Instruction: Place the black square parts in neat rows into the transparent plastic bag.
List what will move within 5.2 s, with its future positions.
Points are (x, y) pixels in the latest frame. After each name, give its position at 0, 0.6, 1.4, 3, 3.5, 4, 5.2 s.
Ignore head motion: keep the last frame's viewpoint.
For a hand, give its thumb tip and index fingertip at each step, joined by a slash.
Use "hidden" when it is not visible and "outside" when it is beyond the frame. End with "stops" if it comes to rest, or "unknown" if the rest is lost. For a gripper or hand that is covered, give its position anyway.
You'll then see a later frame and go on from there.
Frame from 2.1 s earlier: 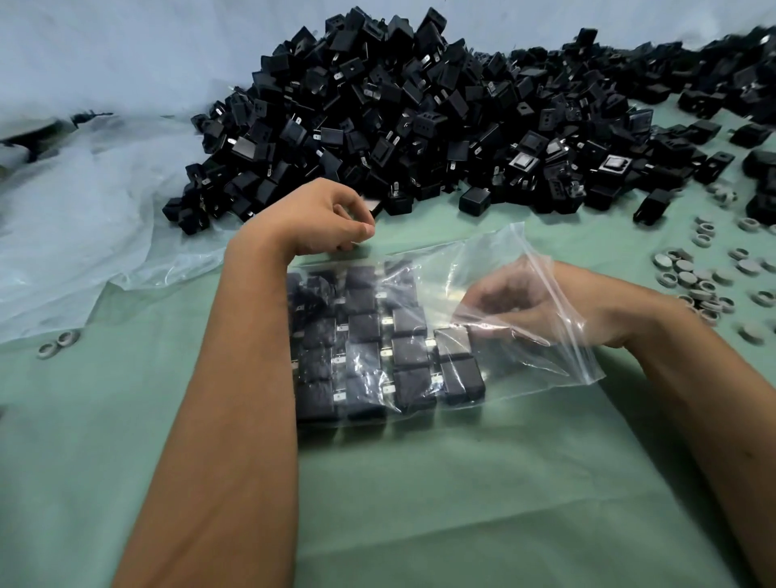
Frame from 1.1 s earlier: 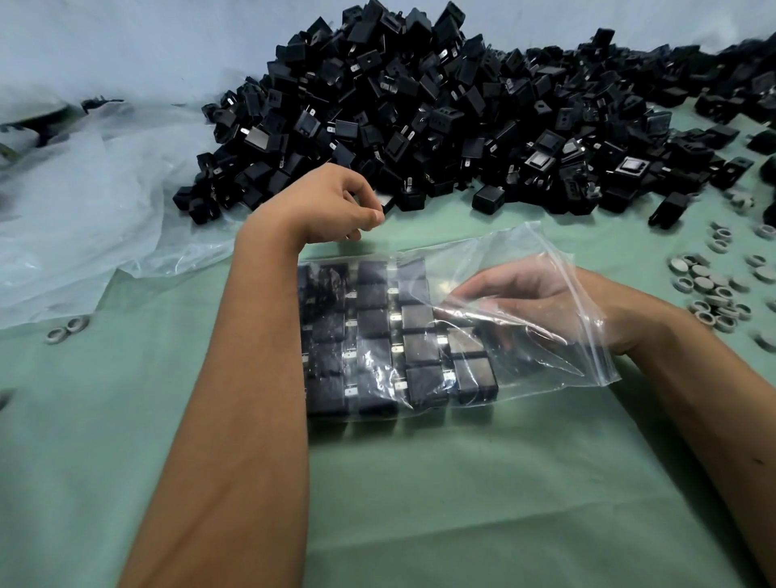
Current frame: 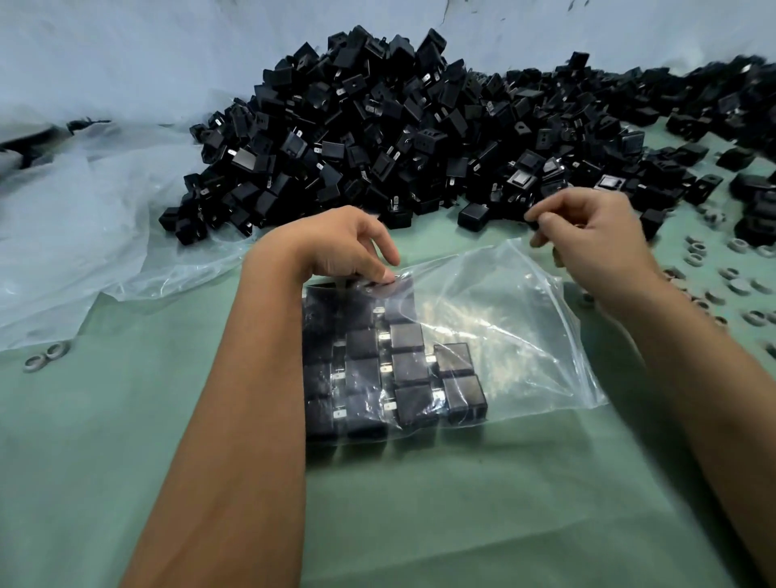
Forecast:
black square plug adapter: hidden (553, 217) (500, 311) (448, 328) stops
black square plug adapter: (474, 216) hidden hidden hidden hidden hidden (457, 287)
left hand: (390, 282)/(395, 266) (466, 258)/(482, 245) (493, 261)/(504, 252) (501, 244)/(510, 237) (501, 245)/(510, 239) (499, 236)/(506, 231) (497, 236)/(508, 234)
right hand: (545, 219)/(525, 220) (527, 225)/(529, 209) (509, 331)/(490, 296) (451, 320)/(448, 317) (524, 264)/(521, 272) (491, 237)/(483, 221) (459, 297)/(466, 286)

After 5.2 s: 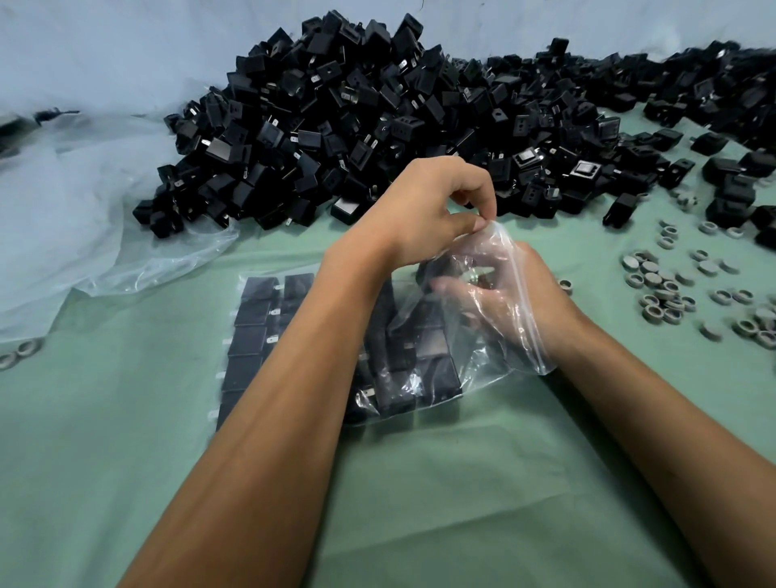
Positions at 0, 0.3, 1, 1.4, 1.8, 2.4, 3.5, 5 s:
black square plug adapter: (434, 274) (430, 286) (424, 289) stops
black square plug adapter: hidden hidden hidden hidden (526, 197) (532, 221) (453, 267) hidden
left hand: (473, 223)/(483, 220) (473, 223)/(483, 221) (475, 226)/(484, 224) (469, 226)/(478, 224) (476, 241)/(510, 224) (470, 243)/(485, 235) (413, 279)/(413, 272) (403, 246)/(409, 247)
right hand: (435, 284)/(443, 273) (435, 291)/(436, 286) (437, 281)/(430, 281) (462, 277)/(452, 280) (513, 207)/(530, 183) (503, 204)/(513, 220) (453, 260)/(466, 260) unknown

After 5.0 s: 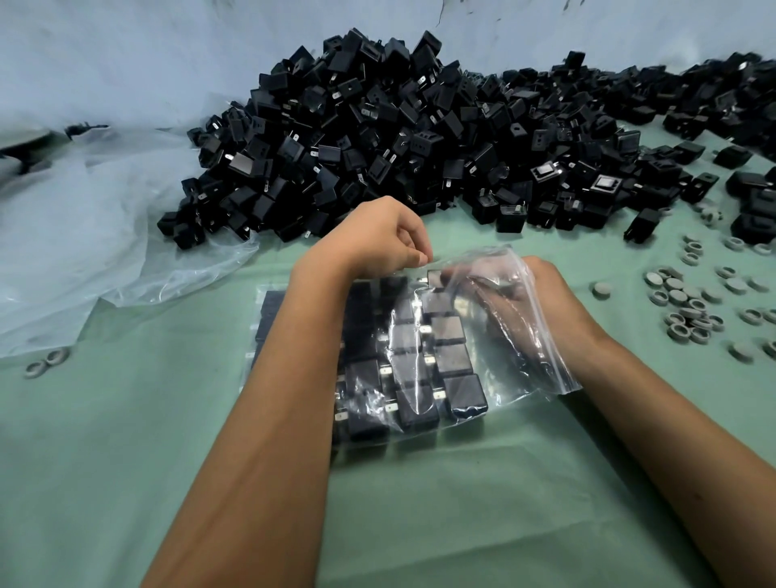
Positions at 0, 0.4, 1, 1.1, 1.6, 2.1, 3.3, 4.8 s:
transparent zip bag: (410, 347) (409, 348) (408, 345) (407, 345) (407, 336) (402, 318) (404, 328) (406, 329)
black square plug adapter: (510, 218) (510, 218) (510, 218) (510, 218) (509, 217) (529, 236) (504, 339) (502, 352)
left hand: (422, 260)/(428, 261) (432, 264)/(433, 266) (390, 266)/(397, 271) (374, 274)/(383, 276) (375, 258)/(388, 256) (427, 232)/(440, 224) (496, 245)/(506, 237) (501, 272)/(514, 261)

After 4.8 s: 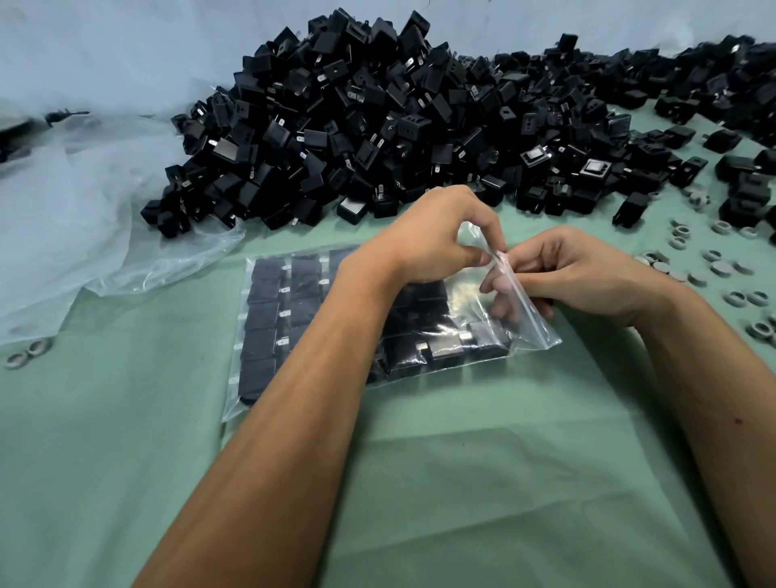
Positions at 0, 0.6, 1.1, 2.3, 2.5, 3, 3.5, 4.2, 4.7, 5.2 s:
black square plug adapter: (531, 199) (538, 200) (545, 229) (480, 298) (479, 299) (477, 306) stops
black square plug adapter: (490, 190) (490, 190) (490, 190) (490, 190) (490, 190) (490, 190) (490, 190) (525, 231) (491, 265) (475, 272)
left hand: (488, 256)/(502, 245) (474, 250)/(518, 238) (469, 250)/(495, 253) (481, 240)/(495, 229) (481, 240)/(495, 229) (489, 240)/(498, 229) (475, 253)/(482, 244) (483, 238)/(490, 229) (435, 209)/(436, 199) (397, 216)/(386, 199)
right hand: (497, 279)/(483, 289) (513, 235)/(517, 197) (536, 237)/(539, 204) (480, 295)/(472, 284) (478, 300)/(466, 287) (472, 305)/(464, 294) (500, 239)/(496, 198) (522, 205)/(513, 229) (475, 264)/(467, 264) (470, 268)/(468, 256)

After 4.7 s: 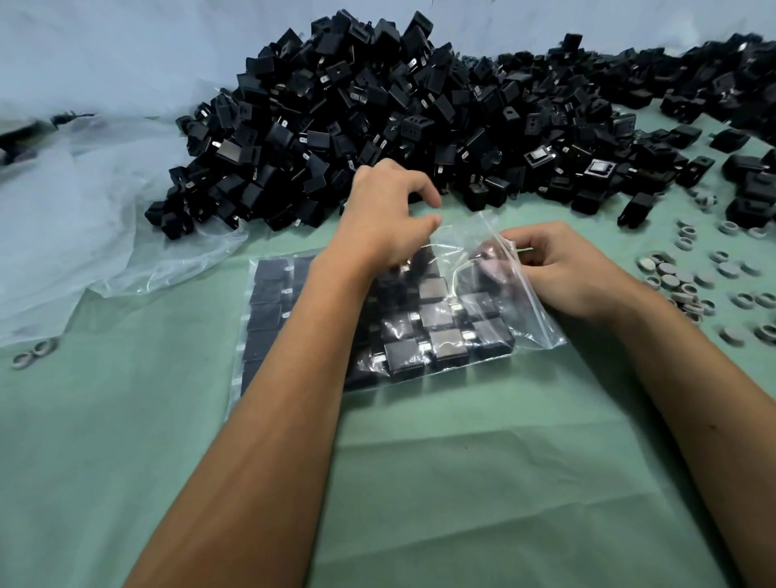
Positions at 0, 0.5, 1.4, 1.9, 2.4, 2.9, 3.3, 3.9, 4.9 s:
black square plug adapter: (495, 267) (479, 274) (471, 281) stops
black square plug adapter: hidden hidden hidden (390, 184) (531, 210) (512, 250) (482, 257) (464, 260) hidden
left hand: (438, 210)/(439, 200) (399, 217)/(389, 200) (371, 223)/(372, 218) (407, 197)/(401, 170) (504, 217)/(513, 178) (485, 238)/(492, 228) (490, 225)/(501, 212) (391, 204)/(396, 197) (283, 214)/(292, 199)
right hand: (479, 265)/(471, 266) (474, 270)/(472, 257) (466, 273)/(468, 283) (520, 214)/(510, 222) (529, 204)/(521, 208) (501, 250)/(506, 248) (469, 249)/(480, 247) (482, 240)/(480, 238) (308, 238)/(317, 215)

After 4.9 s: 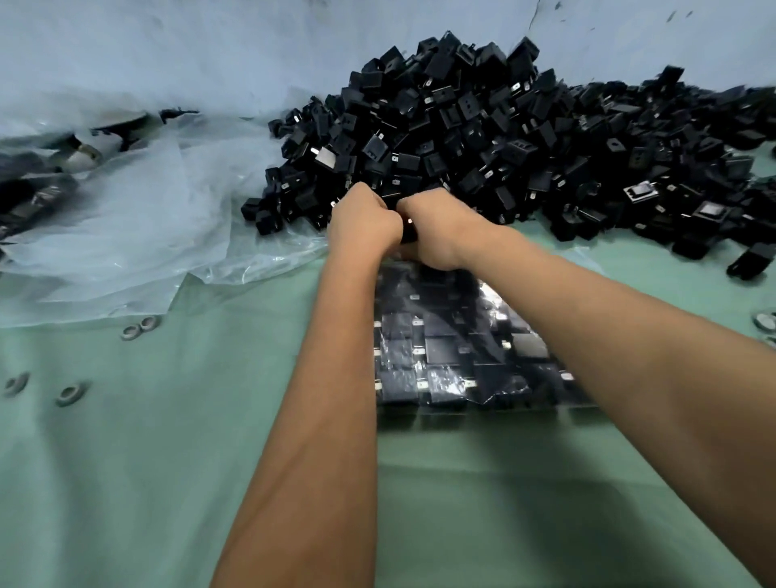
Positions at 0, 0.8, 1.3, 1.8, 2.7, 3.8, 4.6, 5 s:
transparent zip bag: (467, 330) (475, 342) (478, 342) (478, 341) (481, 338) (481, 338) (481, 338) (477, 346)
black square plug adapter: (407, 229) (638, 280) (624, 285) (574, 276) (550, 270) (542, 271) (542, 271) hidden
black square plug adapter: hidden hidden hidden hidden hidden hidden (568, 203) (645, 313)
left hand: (375, 224)/(383, 210) (568, 277)/(629, 285) (586, 275)/(612, 278) (559, 261)/(561, 254) (494, 251)/(531, 237) (468, 229)/(489, 221) (464, 225)/(490, 216) (586, 281)/(621, 294)
right hand: (393, 250)/(404, 228) (605, 289)/(617, 266) (593, 299)/(600, 273) (564, 289)/(587, 270) (571, 292)/(562, 265) (608, 238)/(573, 228) (536, 218)/(561, 189) (632, 338)/(625, 303)

